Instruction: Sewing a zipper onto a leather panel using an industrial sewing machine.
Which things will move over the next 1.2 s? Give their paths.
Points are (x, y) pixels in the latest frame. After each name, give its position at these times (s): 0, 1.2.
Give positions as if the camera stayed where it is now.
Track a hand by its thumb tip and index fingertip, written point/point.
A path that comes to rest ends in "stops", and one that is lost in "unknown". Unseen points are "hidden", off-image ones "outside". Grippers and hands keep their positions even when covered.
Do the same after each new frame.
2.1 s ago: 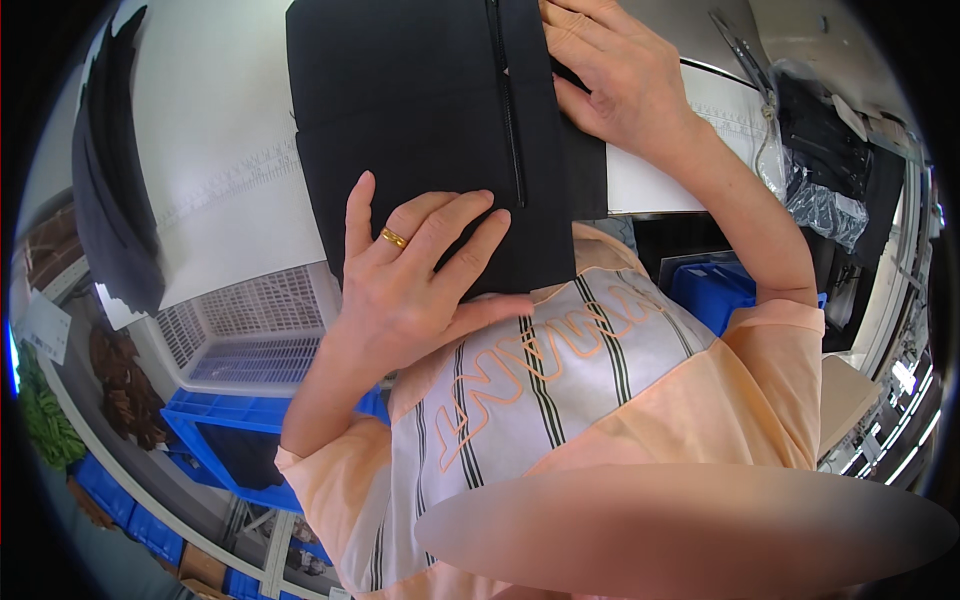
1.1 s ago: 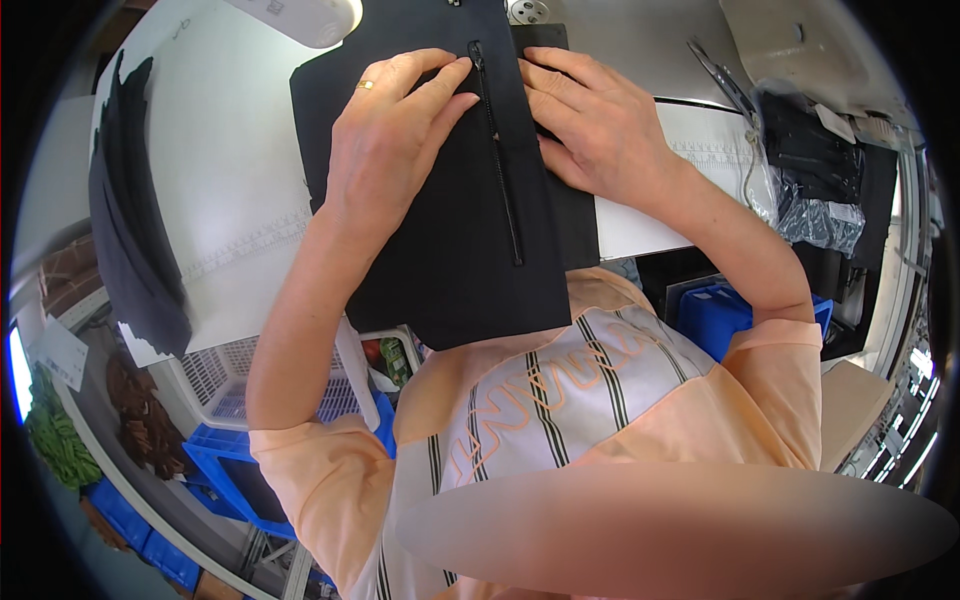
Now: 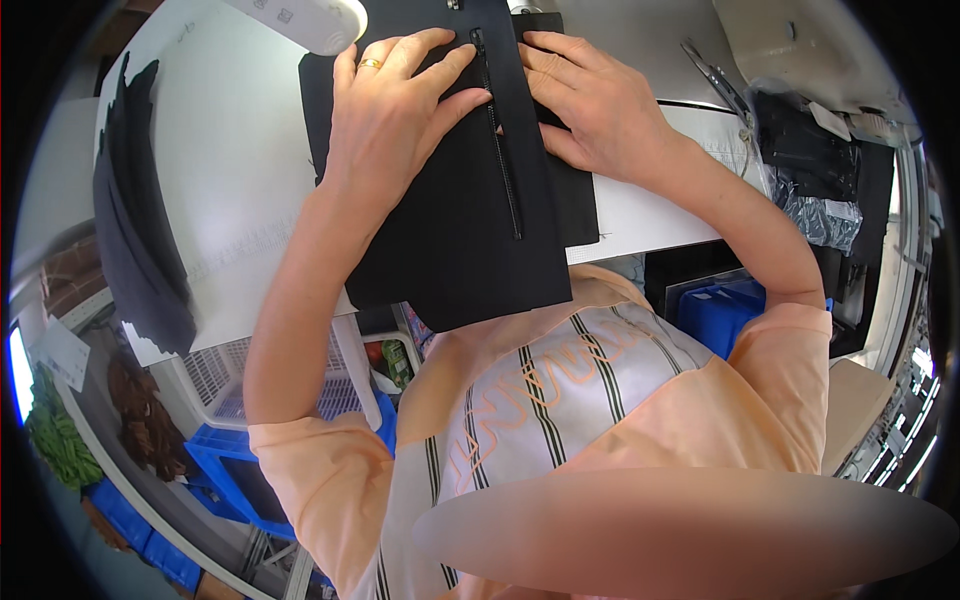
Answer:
black leather panel with zipper: (453, 142) (447, 123)
left hand: (476, 91)/(466, 52) (468, 73)/(454, 32)
right hand: (532, 119)/(514, 74) (528, 97)/(497, 50)

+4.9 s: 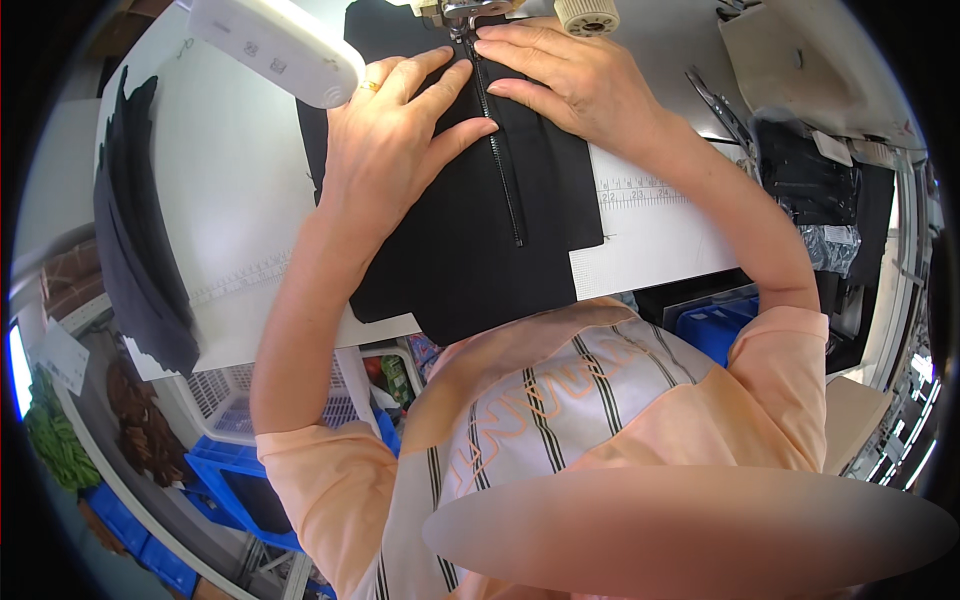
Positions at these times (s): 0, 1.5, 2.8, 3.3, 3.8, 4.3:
black leather panel with zipper: (454, 157) (453, 139) (442, 153) (491, 135) (485, 139) (441, 147)
left hand: (480, 124)/(463, 70) (481, 115)/(463, 63) (450, 262)/(479, 208) (430, 184)/(478, 143) (437, 203)/(469, 166) (465, 274)/(485, 229)
right hand: (496, 91)/(485, 47) (482, 37)/(489, 20) (570, 270)/(569, 252) (518, 230)/(506, 215) (525, 234)/(511, 222) (518, 288)/(515, 260)

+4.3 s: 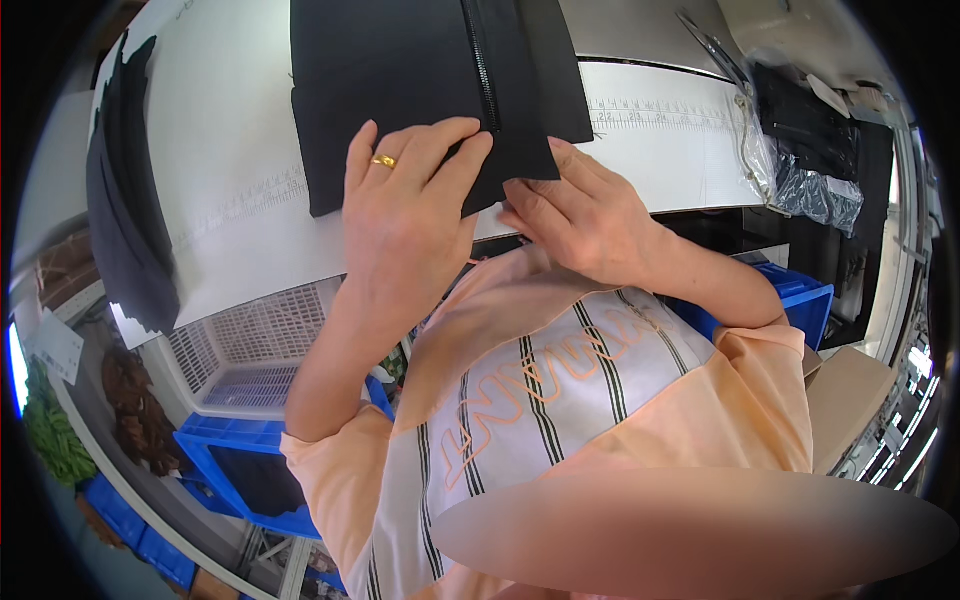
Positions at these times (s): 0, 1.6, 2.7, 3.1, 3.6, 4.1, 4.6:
black leather panel with zipper: (435, 67) (437, 57) (442, 49) (438, 20) outside outside outside
left hand: (458, 194)/(479, 142) (476, 218)/(482, 157) (466, 114)/(461, 53) (465, 74)/(458, 20) (450, 40)/(451, 8) (467, 58)/(457, 13) (467, 38)/outside
right hand: (515, 213)/(512, 181) (540, 166)/(509, 135) (533, 164)/(503, 125) (525, 128)/(496, 87) (515, 77)/(479, 39) (499, 40)/(477, 7) (520, 19)/(512, 0)

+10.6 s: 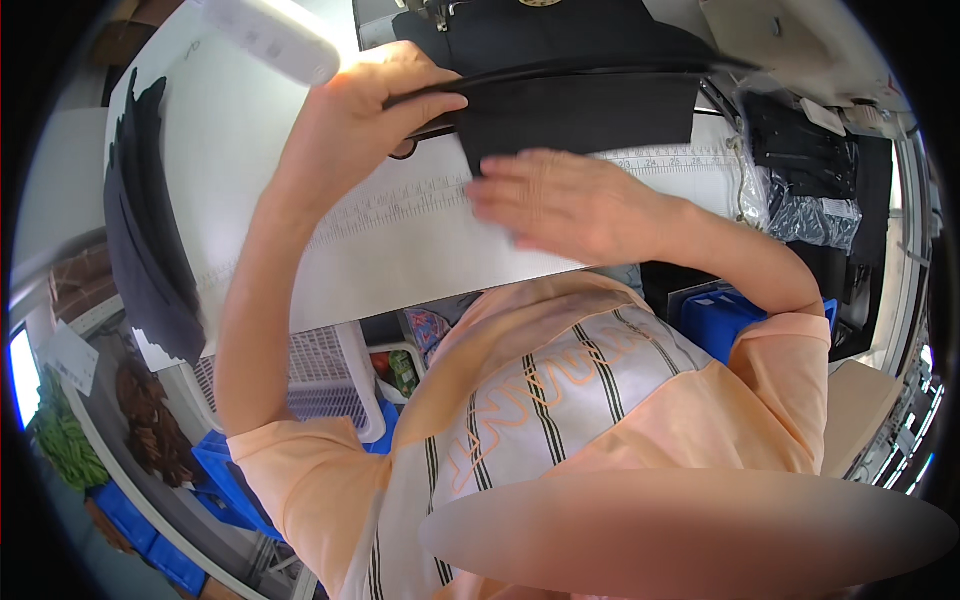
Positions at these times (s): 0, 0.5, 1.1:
black leather panel with zipper: (562, 63) (539, 78) (510, 28)
left hand: (446, 107)/(448, 95) (438, 168)/(464, 132) (413, 84)/(443, 42)
right hand: (521, 221)/(484, 182) (622, 28)/(630, 27) (583, 27)/outside

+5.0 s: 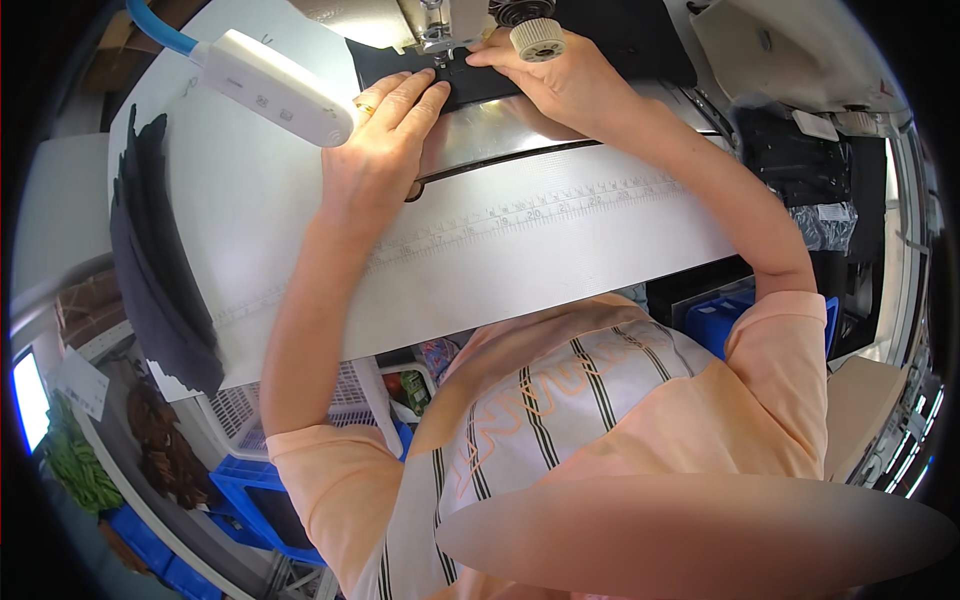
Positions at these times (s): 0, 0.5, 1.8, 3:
black leather panel with zipper: (540, 45) (523, 48) (517, 44) (535, 188)
left hand: (419, 115)/(441, 83) (414, 125)/(439, 88) (423, 103)/(436, 76) (466, 152)/(440, 100)
right hand: (505, 74)/(476, 57) (494, 91)/(459, 67) (492, 81)/(474, 62) (510, 153)/(512, 105)

